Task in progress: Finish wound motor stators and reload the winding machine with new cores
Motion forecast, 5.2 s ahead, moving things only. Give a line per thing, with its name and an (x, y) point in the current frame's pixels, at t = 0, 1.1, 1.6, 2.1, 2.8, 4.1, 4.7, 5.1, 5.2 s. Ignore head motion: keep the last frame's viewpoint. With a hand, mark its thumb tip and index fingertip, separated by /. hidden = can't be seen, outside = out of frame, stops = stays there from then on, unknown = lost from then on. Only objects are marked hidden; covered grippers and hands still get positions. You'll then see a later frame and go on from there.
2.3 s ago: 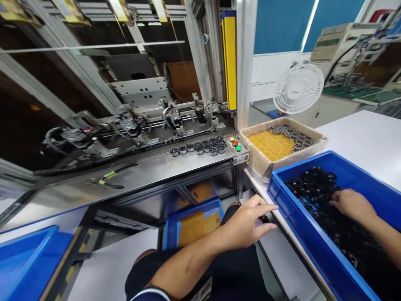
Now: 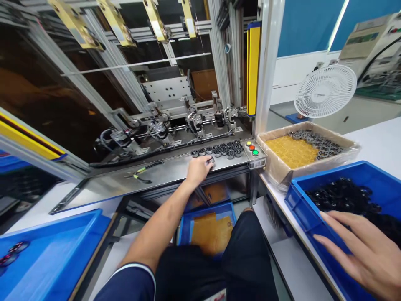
silver stator core: hidden hidden hidden (300, 219) (306, 231) (318, 242) (295, 227) (284, 216) (286, 215)
black plastic end cap: hidden hidden hidden (325, 237) (326, 246) (318, 249) (289, 230) (279, 215) (280, 215)
left hand: (213, 165)/(215, 160) (321, 165)/(321, 161) (324, 153)/(322, 145) (301, 238)/(305, 210) (322, 256)/(317, 224) (323, 265)/(320, 235) (312, 244)/(306, 226) (294, 236)/(294, 209) (296, 235)/(297, 208)
right hand: (323, 238)/(322, 217) (349, 234)/(334, 231) (337, 215)/(333, 216) (336, 241)/(333, 234) (336, 248)/(332, 240) (330, 268)/(322, 251) (356, 210)/(358, 208) (343, 209)/(351, 207) (331, 220)/(334, 206)

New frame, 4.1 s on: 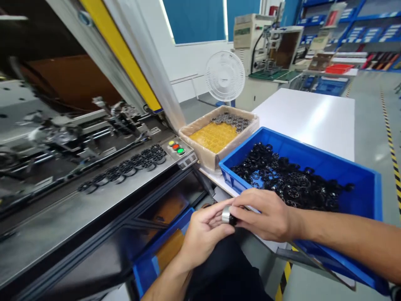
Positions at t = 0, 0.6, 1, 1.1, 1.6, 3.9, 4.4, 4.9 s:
silver stator core: (226, 215) (217, 209) (201, 207) (201, 206) (225, 213) (73, 203) (72, 198) (71, 194)
black plastic end cap: (232, 218) (216, 214) (201, 207) (201, 207) (224, 212) hidden hidden hidden
black plastic end cap: hidden hidden hidden (244, 177) (234, 212) hidden hidden hidden
left hand: (237, 229)/(237, 202) (233, 214)/(229, 200) (214, 220)/(213, 193) (213, 219)/(214, 191) (244, 238)/(235, 201) (83, 206)/(87, 199) (96, 184)/(80, 172) (241, 133)/(240, 130)
right hand: (241, 228)/(232, 220) (268, 162)/(269, 160) (258, 167)/(261, 163) (248, 182)/(246, 171) (241, 213)/(231, 209) unknown

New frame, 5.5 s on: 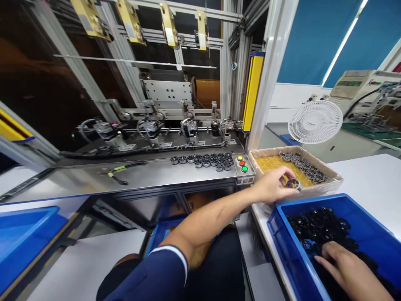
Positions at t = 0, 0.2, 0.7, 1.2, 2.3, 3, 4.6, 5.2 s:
silver stator core: (293, 184) (255, 217) (269, 270) (277, 278) (267, 266) (278, 276) (232, 217) (205, 184)
black plastic end cap: hidden hidden (280, 281) (285, 285) (261, 265) (271, 271) hidden hidden
black plastic end cap: hidden hidden hidden hidden (323, 265) (287, 284) hidden hidden
left hand: (298, 194)/(294, 179) (257, 232)/(260, 211) outside/(278, 260) outside/(286, 268) (281, 291)/(283, 257) outside/(289, 264) (231, 224)/(239, 210) (189, 173)/(193, 165)
right hand: (315, 254)/(322, 262) (314, 249)/(310, 244) (288, 299)/(288, 293) (295, 296)/(288, 279) (310, 256)/(323, 267) (296, 296)/(289, 277) (294, 287)/(292, 254) (320, 261)/(314, 248)

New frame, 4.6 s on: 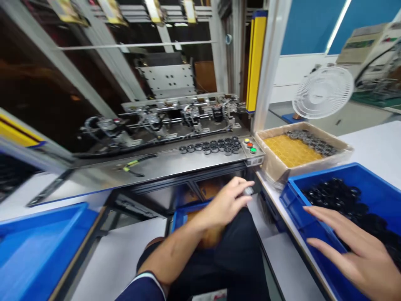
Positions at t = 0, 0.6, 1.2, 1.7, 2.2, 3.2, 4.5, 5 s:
silver stator core: (248, 191) (216, 167) (198, 153) stops
silver stator core: hidden hidden hidden hidden (309, 146) (298, 234) (299, 236) (299, 238)
left hand: (249, 198)/(253, 185) (199, 159)/(201, 152) (317, 158)/(316, 153) (294, 144)/(292, 139) (310, 154)/(312, 141) (308, 267)/(304, 220) (310, 268)/(306, 227) (311, 266)/(311, 233)
right hand: (311, 239)/(308, 214) (331, 220)/(325, 211) (338, 249)/(319, 227) (350, 252)/(333, 244) (332, 231)/(329, 235) (311, 246)/(306, 232) (310, 253)/(309, 236) (305, 256)/(308, 238)

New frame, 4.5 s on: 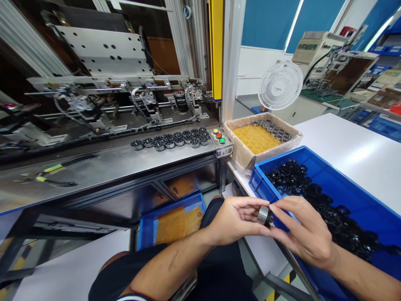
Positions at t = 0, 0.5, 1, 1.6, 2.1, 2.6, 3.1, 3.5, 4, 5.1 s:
silver stator core: (263, 215) (263, 216) (258, 209) (251, 211) (258, 208) (262, 212) (261, 214) (262, 215) (260, 217) (242, 208)
black plastic end cap: (269, 217) (269, 220) (256, 215) (245, 211) (252, 207) (256, 210) (256, 213) (257, 214) (254, 215) hidden
black plastic end cap: hidden hidden hidden hidden (272, 214) (268, 213) (269, 216) (269, 218) (266, 220) hidden
left hand: (271, 241)/(269, 206) (272, 239)/(273, 210) (265, 217)/(270, 204) (258, 224)/(261, 197) (267, 233)/(267, 199) (272, 239)/(269, 202) (273, 245)/(271, 206) (275, 246)/(271, 207) (271, 248)/(270, 210) (237, 215)/(248, 194)
right hand: (272, 227)/(270, 213) (268, 231)/(270, 215) (280, 192)/(279, 189) (290, 187)/(292, 188) (280, 215)/(272, 211) (275, 222)/(270, 209) (278, 219)/(275, 207) (276, 221)/(270, 212) (274, 225)/(265, 215) (270, 226)/(268, 201)

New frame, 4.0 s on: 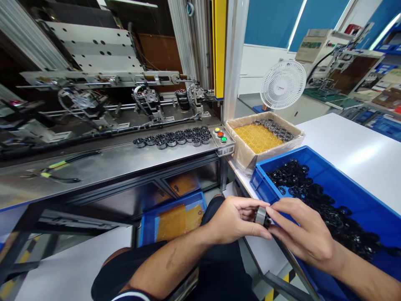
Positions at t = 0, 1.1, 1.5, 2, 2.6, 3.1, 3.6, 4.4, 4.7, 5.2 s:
silver stator core: (261, 216) (243, 207) (150, 151) stops
silver stator core: hidden hidden hidden hidden hidden hidden (260, 157) (263, 217) stops
left hand: (272, 247)/(271, 209) (238, 213)/(249, 193) (150, 154)/(154, 148) (198, 133)/(196, 119) (260, 130)/(258, 126) unknown
right hand: (275, 224)/(266, 214) (270, 225)/(269, 200) unknown

